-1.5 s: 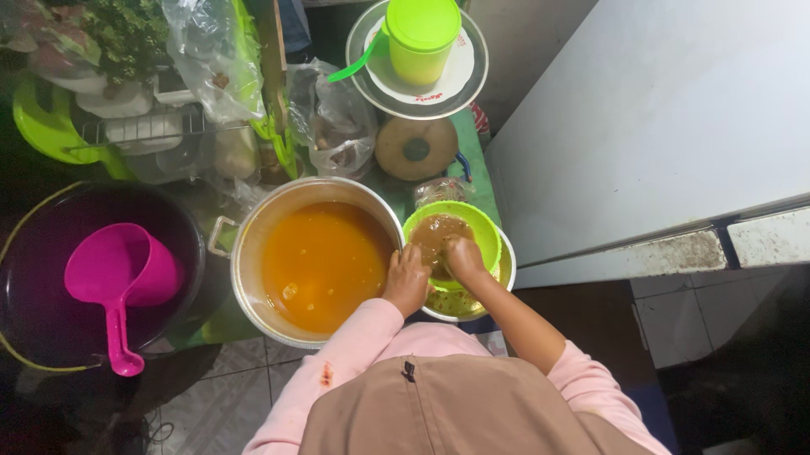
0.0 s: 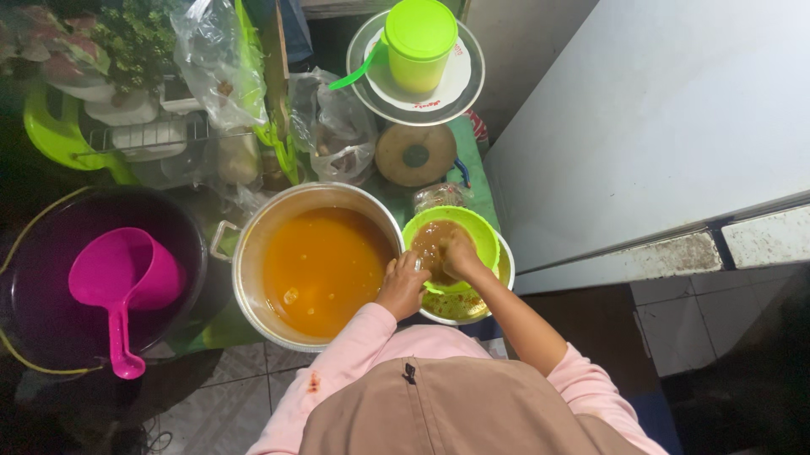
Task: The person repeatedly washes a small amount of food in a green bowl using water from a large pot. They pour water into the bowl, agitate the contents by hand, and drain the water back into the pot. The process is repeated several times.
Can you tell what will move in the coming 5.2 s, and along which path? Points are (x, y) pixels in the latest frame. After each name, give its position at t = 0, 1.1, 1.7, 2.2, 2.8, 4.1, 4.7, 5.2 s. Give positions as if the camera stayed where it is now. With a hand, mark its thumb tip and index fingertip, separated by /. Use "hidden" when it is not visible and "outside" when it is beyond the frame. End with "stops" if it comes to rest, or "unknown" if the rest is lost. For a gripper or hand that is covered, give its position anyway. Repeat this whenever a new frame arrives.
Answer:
lime green plastic bowl: (451, 249) (446, 249) (455, 244) (469, 235) (411, 226) (276, 257) (285, 266) (308, 249)
left hand: (425, 293)/(426, 282) (424, 272)/(414, 243) (418, 268)/(405, 245) (416, 266)/(403, 245) (376, 256)/(380, 247) (248, 300)/(257, 290) (257, 307)/(263, 298) (274, 292)/(280, 280)
right hand: (447, 254)/(442, 250) (478, 253)/(501, 227) (496, 254)/(497, 244) (509, 248)/(509, 239) (462, 223)/(458, 212) (268, 265)/(257, 262) (281, 267)/(269, 256) (180, 289)/(176, 279)

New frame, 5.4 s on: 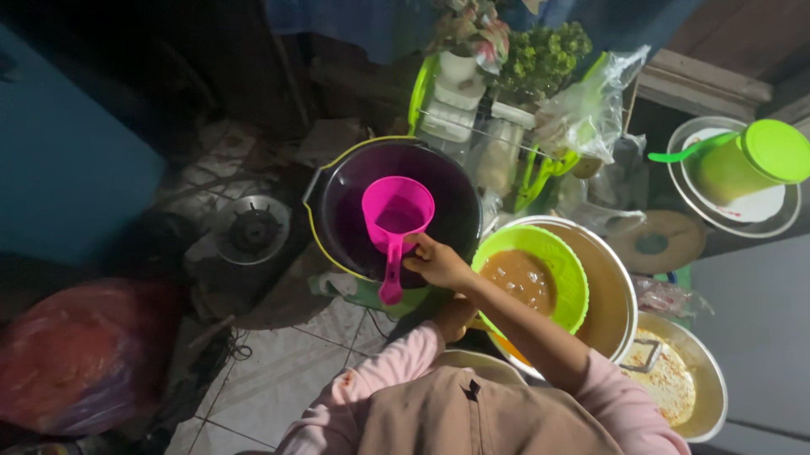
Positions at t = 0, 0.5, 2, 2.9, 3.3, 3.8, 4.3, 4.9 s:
lime green plastic bowl: (529, 281) (525, 276) (386, 229) (360, 231) (334, 240) (366, 236) (437, 230) (487, 232)
pink plastic water dipper: (397, 214) (397, 215) hidden (429, 207) (430, 206) (487, 177) (560, 183) (610, 202)
left hand: (484, 301)/(485, 299) (479, 294)/(477, 286) (354, 271)/(349, 245) (334, 279)/(327, 252) (314, 289)/(304, 259) (339, 282)/(336, 257) (403, 266)/(393, 237) (447, 262)/(438, 229)
right hand: (407, 264)/(408, 241) (399, 256)/(405, 245) (412, 237)/(407, 233) (442, 237)/(440, 240) (470, 244)/(462, 240) (532, 250)/(522, 234) (596, 276)/(583, 241) (638, 295)/(632, 263)

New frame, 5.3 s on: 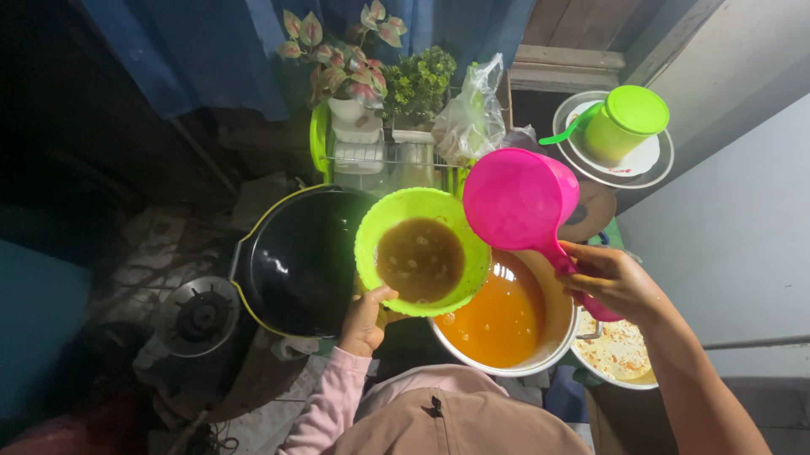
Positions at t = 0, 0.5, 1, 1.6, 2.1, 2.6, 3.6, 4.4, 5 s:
lime green plastic bowl: (423, 252) (425, 253) (428, 253) (428, 254) (429, 255) (428, 255) (429, 256) (435, 259) (453, 267)
pink plastic water dipper: (519, 200) (523, 205) (526, 209) (527, 211) (526, 211) (524, 211) (521, 210) (519, 214) (625, 223)
left hand: (393, 289)/(379, 261) (395, 292)/(383, 263) (396, 291)/(384, 259) (397, 292)/(389, 264) (396, 294)/(391, 268) (397, 293)/(393, 268) (397, 295)/(389, 266) (399, 296)/(397, 270) (421, 303)/(424, 287)
right hand: (564, 276)/(554, 247) (566, 281)/(554, 254) (569, 287)/(557, 256) (569, 292)/(558, 258) (565, 292)/(555, 260) (567, 295)/(554, 258) (559, 296)/(548, 265) (558, 312)/(540, 275) (645, 328)/(635, 293)

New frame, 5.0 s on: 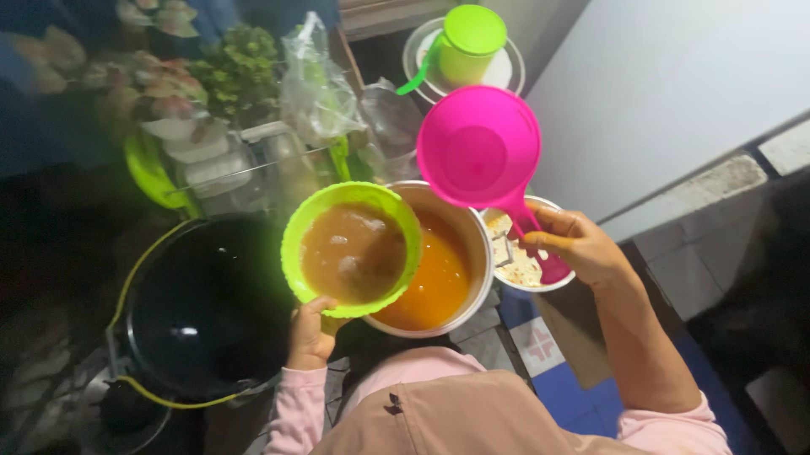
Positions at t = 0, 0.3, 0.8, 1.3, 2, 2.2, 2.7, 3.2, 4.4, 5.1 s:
lime green plastic bowl: (352, 249) (371, 253) (380, 256) (348, 285) (250, 371) (224, 389) (189, 386) (203, 359) (369, 248) (419, 232)
pink plastic water dipper: (480, 148) (556, 132) (476, 135) (331, 165) (207, 245) (197, 260) (216, 275) (219, 264) (224, 310) (224, 310)
left hand: (334, 298)/(332, 280) (353, 303)/(351, 283) (370, 310)/(364, 299) (353, 344)/(333, 327) (277, 431)/(240, 416) (253, 450)/(211, 441) (213, 448)/(184, 428) (218, 424)/(184, 405) (358, 302)/(353, 289) (410, 281)/(398, 267)
right hand: (527, 241)/(512, 210) (582, 218)/(567, 191) (540, 201)/(516, 184) (424, 199)/(398, 190) (285, 246)/(267, 243) (264, 262)/(250, 255) (254, 280)/(248, 269) (268, 282)/(260, 276) (367, 289)/(334, 258) (431, 268)/(416, 268)

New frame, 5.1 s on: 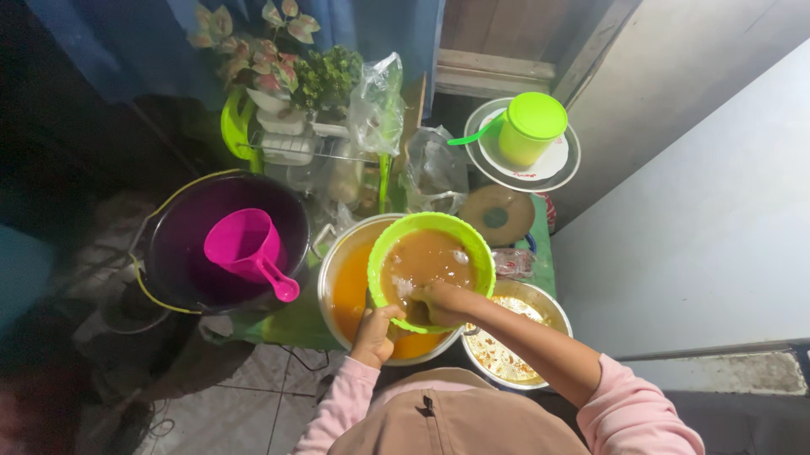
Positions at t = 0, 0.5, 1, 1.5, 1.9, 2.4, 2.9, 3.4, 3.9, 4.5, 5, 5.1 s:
left hand: (400, 310)/(398, 294) (394, 311)/(391, 292) (390, 311)/(390, 294) stops
right hand: (425, 309)/(414, 303) (431, 286)/(421, 280) (418, 278)/(411, 275) (415, 270)/(416, 267) (393, 300)/(379, 273) (416, 311)/(396, 279) (427, 315)/(408, 300) (406, 299)/(394, 297) (416, 274)/(411, 273) (423, 271)/(414, 265) (418, 272)/(405, 267) (425, 271)/(406, 257)

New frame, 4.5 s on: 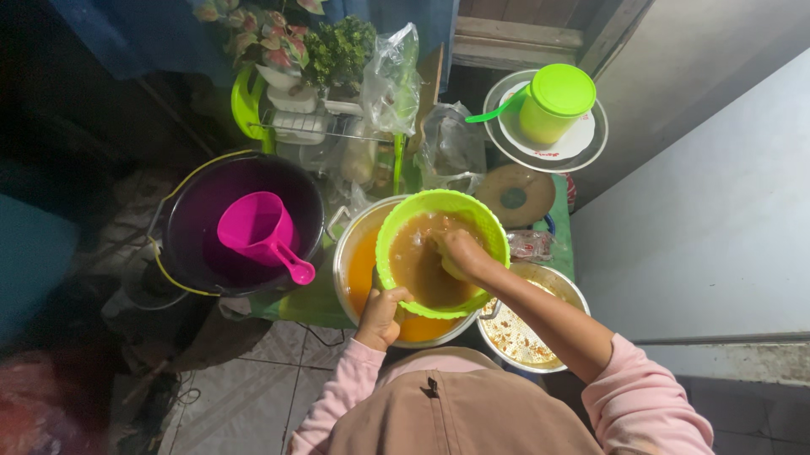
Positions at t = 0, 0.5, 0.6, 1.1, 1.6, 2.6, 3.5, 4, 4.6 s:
right hand: (445, 251)/(436, 245) (442, 253)/(428, 248) (448, 252)/(428, 237) (429, 258)/(435, 249) (444, 251)/(437, 248) (428, 286)/(410, 248) (432, 271)/(421, 265) (418, 250)/(435, 254) (436, 246)/(428, 229)

